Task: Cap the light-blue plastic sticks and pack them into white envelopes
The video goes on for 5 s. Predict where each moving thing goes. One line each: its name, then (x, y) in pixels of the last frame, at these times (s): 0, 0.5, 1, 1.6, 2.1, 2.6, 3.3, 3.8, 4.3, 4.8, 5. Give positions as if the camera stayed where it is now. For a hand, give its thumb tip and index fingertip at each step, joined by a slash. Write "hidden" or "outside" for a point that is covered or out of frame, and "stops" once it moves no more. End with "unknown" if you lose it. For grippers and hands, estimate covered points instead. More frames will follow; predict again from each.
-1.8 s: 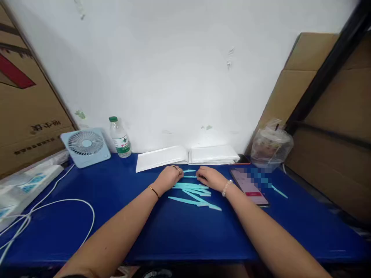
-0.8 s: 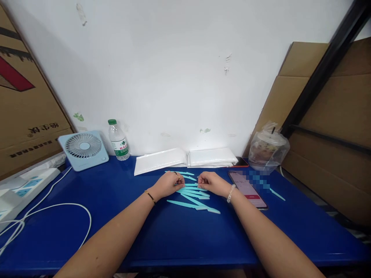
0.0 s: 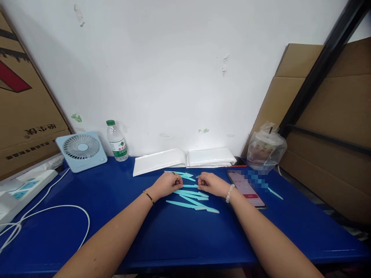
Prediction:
left hand: (184, 186)/(182, 188) (182, 185)/(181, 184) (181, 183)/(179, 185) (185, 197)/(184, 192) (182, 184)/(180, 186) (187, 198)/(185, 197) (178, 182)/(177, 178) (181, 189)/(179, 189) (178, 182)/(177, 183) (181, 188)/(179, 189) (180, 185)/(178, 189)
right hand: (199, 188)/(201, 188) (203, 192)/(205, 189) (202, 184)/(204, 186) (202, 200)/(203, 197) (201, 186)/(201, 188) (206, 179)/(205, 181) (205, 177)/(204, 176) (197, 192)/(198, 191) (205, 175)/(203, 176) (205, 187)/(203, 187) (204, 189)/(203, 188)

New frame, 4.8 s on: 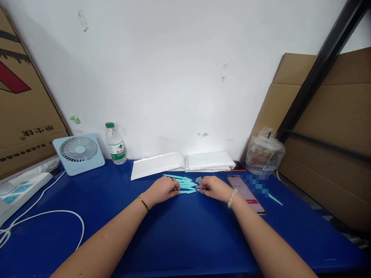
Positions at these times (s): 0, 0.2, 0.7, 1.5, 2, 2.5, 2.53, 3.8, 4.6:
left hand: (180, 192)/(178, 194) (179, 190)/(177, 194) (175, 191)/(177, 193) (178, 198)/(182, 199) (178, 189)/(178, 188) (178, 189)/(176, 190) (178, 189)/(176, 191) (179, 187)/(179, 185) (178, 188)/(175, 192)
right hand: (204, 192)/(203, 192) (204, 194)/(202, 193) (205, 193)/(201, 192) (200, 198)/(198, 197) (204, 188)/(202, 188) (205, 188)/(203, 190) (204, 189)/(203, 190) (208, 182)/(205, 183) (206, 189)/(204, 188)

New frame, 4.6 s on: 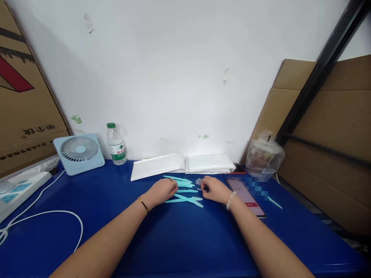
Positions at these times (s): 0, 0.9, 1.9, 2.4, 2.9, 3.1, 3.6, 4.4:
left hand: (178, 189)/(175, 193) (177, 183)/(173, 188) (175, 184)/(174, 186) (175, 179)/(175, 181) (175, 179)/(175, 182) (175, 179)/(175, 182) (177, 180)/(176, 183) (183, 188)/(181, 192)
right hand: (206, 192)/(204, 190) (202, 177)/(203, 178) (204, 187)/(202, 188) (199, 184)/(198, 182) (201, 179)/(200, 178) (200, 181)/(200, 179) (199, 178)/(199, 180) (202, 182)/(202, 183)

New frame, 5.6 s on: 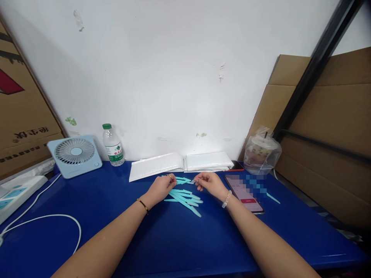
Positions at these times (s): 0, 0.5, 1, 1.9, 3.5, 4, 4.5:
left hand: (176, 182)/(175, 185) (177, 181)/(176, 184) (181, 184)/(179, 187) (178, 186)/(175, 188) (179, 192)/(181, 187) (177, 199)/(179, 191) (173, 191)/(173, 191)

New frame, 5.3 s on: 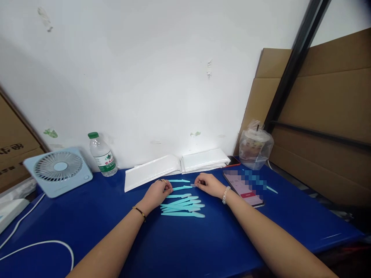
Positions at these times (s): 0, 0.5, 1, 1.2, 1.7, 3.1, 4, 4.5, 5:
bunch of light-blue plastic sticks: (183, 205) (183, 205) (183, 205) (183, 205) (183, 205) (183, 205) (184, 198) (194, 180) (198, 179)
white padded envelope: (152, 171) (152, 171) (152, 171) (152, 171) (152, 171) (152, 171) (152, 171) (154, 167) (158, 199)
left hand: (173, 189)/(171, 191) (173, 189)/(171, 191) (175, 188)/(174, 188) (173, 185)/(175, 180) (172, 186)/(172, 187) (176, 189)/(176, 186) (181, 202)/(180, 196) (148, 173)/(151, 165) (162, 208)/(161, 179)
right hand: (198, 185)/(196, 186) (198, 186)/(197, 187) (199, 180)/(197, 181) (207, 174)/(204, 172) (197, 182)/(196, 184) (189, 189)/(187, 185) (189, 203)/(186, 194) (200, 185)/(202, 183) (205, 185)/(207, 183)

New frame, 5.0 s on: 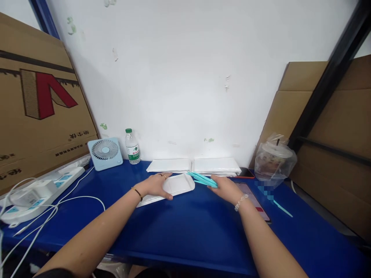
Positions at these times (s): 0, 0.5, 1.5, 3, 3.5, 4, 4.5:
bunch of light-blue plastic sticks: (204, 180) (202, 180) (200, 180) (169, 174) hidden hidden hidden
white padded envelope: (166, 188) (166, 185) (159, 184) (164, 183) (158, 178) (172, 193) (165, 234)
left hand: (169, 196)/(172, 173) (164, 194)/(170, 177) (156, 191)/(158, 176) (170, 188)/(159, 171) (171, 187)/(151, 167) (171, 196)/(172, 183) (177, 210)/(194, 217)
right hand: (209, 186)/(211, 185) (209, 187)/(211, 185) (217, 185)/(215, 180) (165, 173)/(163, 169) (167, 181)/(170, 174) (175, 176)/(171, 142) (192, 191)/(194, 191)

